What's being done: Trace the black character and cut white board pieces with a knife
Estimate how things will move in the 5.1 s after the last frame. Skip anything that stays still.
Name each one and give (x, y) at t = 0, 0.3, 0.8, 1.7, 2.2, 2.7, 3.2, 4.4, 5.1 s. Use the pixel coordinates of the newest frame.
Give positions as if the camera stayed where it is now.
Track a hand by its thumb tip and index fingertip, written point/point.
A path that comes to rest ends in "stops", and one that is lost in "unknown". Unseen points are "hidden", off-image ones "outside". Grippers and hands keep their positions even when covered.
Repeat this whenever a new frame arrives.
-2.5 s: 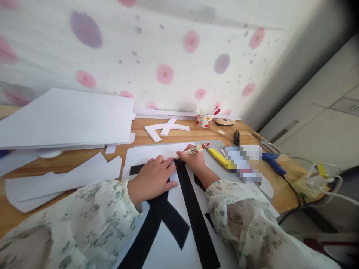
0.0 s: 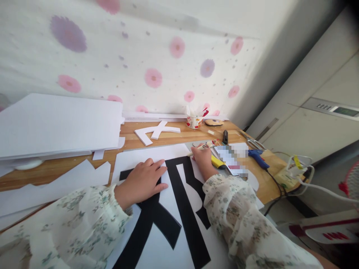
cream multicolor ballpoint pen: (201, 148) (203, 147) (201, 147) (182, 155) (183, 156) (186, 160) (187, 164) (194, 180) (200, 191)
left hand: (164, 184)/(165, 172) (164, 184)/(165, 172) (164, 184)/(165, 173) (159, 170)/(164, 166) (158, 171)/(165, 166) (158, 170)/(166, 166) (159, 171)/(165, 167) (166, 177)/(165, 167) (173, 185)/(166, 168)
right hand: (192, 149)/(196, 151) (193, 148)/(197, 150) (188, 142)/(193, 148) (169, 157)/(175, 160) (170, 159)/(176, 161) (171, 163)/(178, 165) (173, 167)/(179, 170) (178, 182)/(186, 186) (182, 192)/(190, 196)

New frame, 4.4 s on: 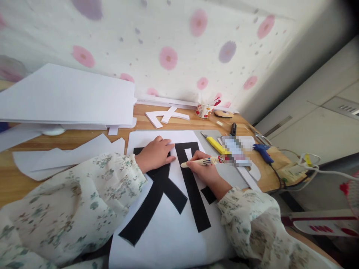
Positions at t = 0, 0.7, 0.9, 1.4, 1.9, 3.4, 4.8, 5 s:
cream multicolor ballpoint pen: (202, 162) (207, 171) (209, 174) (214, 185) (220, 196) (238, 231) (224, 213) (224, 215)
left hand: (174, 157)/(173, 149) (180, 165)/(174, 150) (180, 164)/(174, 149) (180, 164)/(174, 149) (181, 164)/(173, 149) (180, 163)/(174, 146) (175, 182)/(187, 196) (172, 183)/(190, 200)
right hand: (187, 162)/(194, 166) (190, 171)/(197, 175) (190, 174)/(198, 178) (194, 184)/(202, 188) (197, 194)/(204, 199) (211, 229)/(217, 234) (199, 203)/(203, 205) (199, 206)/(204, 208)

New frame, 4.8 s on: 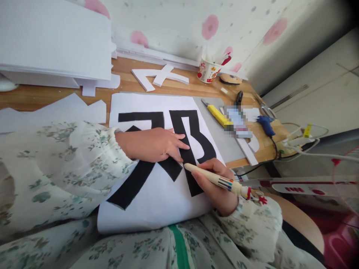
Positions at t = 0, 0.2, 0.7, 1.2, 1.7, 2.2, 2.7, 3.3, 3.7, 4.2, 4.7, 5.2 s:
cream multicolor ballpoint pen: (218, 181) (217, 183) (220, 192) (220, 192) (221, 193) (227, 203) (232, 215) (235, 221) (232, 226) (237, 226) (246, 223) (249, 215)
left hand: (167, 151)/(180, 165) (164, 152)/(183, 169) (162, 156)/(185, 172) (163, 157)/(185, 173) (161, 156)/(185, 174) (162, 156)/(184, 173) (163, 156)/(184, 173) (164, 155)/(185, 173) (168, 168)/(181, 180) (165, 181)/(191, 193) stops
right hand: (192, 172)/(197, 173) (192, 174)/(197, 177) (194, 182)/(199, 185) (194, 182)/(198, 184) (195, 183)/(199, 186) (199, 191)/(202, 195) (204, 202)/(205, 206) (206, 209)/(210, 214) (205, 211)/(209, 215) (208, 211)/(214, 214) (216, 205)/(220, 210) (221, 199)/(222, 206)

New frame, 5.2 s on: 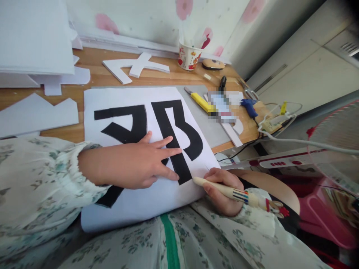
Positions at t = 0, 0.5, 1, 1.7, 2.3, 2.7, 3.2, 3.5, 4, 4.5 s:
cream multicolor ballpoint pen: (231, 194) (211, 150) (211, 153) (220, 169) (230, 184) (228, 160) (203, 132) (200, 130) (199, 129) (195, 122)
left hand: (151, 173)/(177, 181) (155, 177)/(177, 164) (156, 179)/(176, 166) (155, 176)/(176, 166) (155, 176)/(176, 166) (156, 175)/(177, 165) (158, 180)/(177, 168) stops
right hand: (206, 184)/(208, 189) (188, 146)/(193, 150) (188, 149)/(195, 155) (195, 164)/(200, 169) (202, 178)/(206, 185) (203, 161)/(208, 165) (184, 137)/(194, 140) (182, 135)/(192, 138) (181, 133)/(191, 137) (178, 126)/(188, 130)

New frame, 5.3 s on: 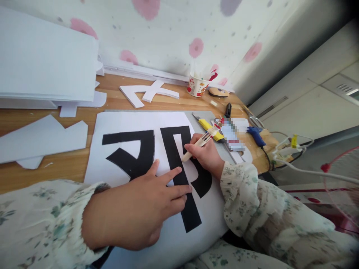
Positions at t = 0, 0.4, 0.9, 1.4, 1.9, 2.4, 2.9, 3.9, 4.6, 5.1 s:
cream multicolor ballpoint pen: (201, 143) (210, 152) (209, 140) (199, 142) (195, 139) (194, 128) (190, 121) (192, 120) (194, 121) (197, 121)
left hand: (165, 223)/(183, 207) (162, 222)/(185, 207) (169, 209)/(186, 185) (171, 207)/(181, 182) (172, 208)/(183, 182) (173, 209)/(183, 182) (174, 210)/(184, 182) (170, 202)/(181, 178) (167, 178)/(175, 160) (166, 178)/(174, 160)
right hand: (183, 145)/(192, 150) (196, 150)/(203, 154) (190, 142)/(201, 144) (182, 145)/(191, 148) (181, 139)/(189, 143) (178, 131)/(187, 135) (177, 124)/(184, 128) (178, 119)/(185, 125) (182, 121)/(187, 125) (187, 122)/(191, 125)

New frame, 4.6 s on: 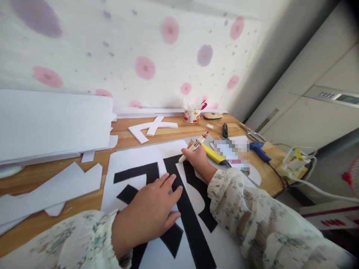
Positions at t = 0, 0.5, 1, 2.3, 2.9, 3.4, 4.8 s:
cream multicolor ballpoint pen: (194, 148) (197, 147) (198, 149) (201, 158) (203, 163) (206, 169) (212, 176)
left hand: (175, 211)/(181, 190) (174, 211)/(180, 189) (175, 210)/(183, 190) (176, 210)/(184, 190) (176, 211)/(184, 190) (176, 211)/(184, 190) (185, 211)/(187, 184)
right hand: (183, 150)/(188, 153) (188, 150)/(191, 152) (186, 150)/(192, 153) (187, 156)/(195, 161) (189, 162)/(197, 168) (191, 167)/(199, 173) (197, 175)/(206, 181)

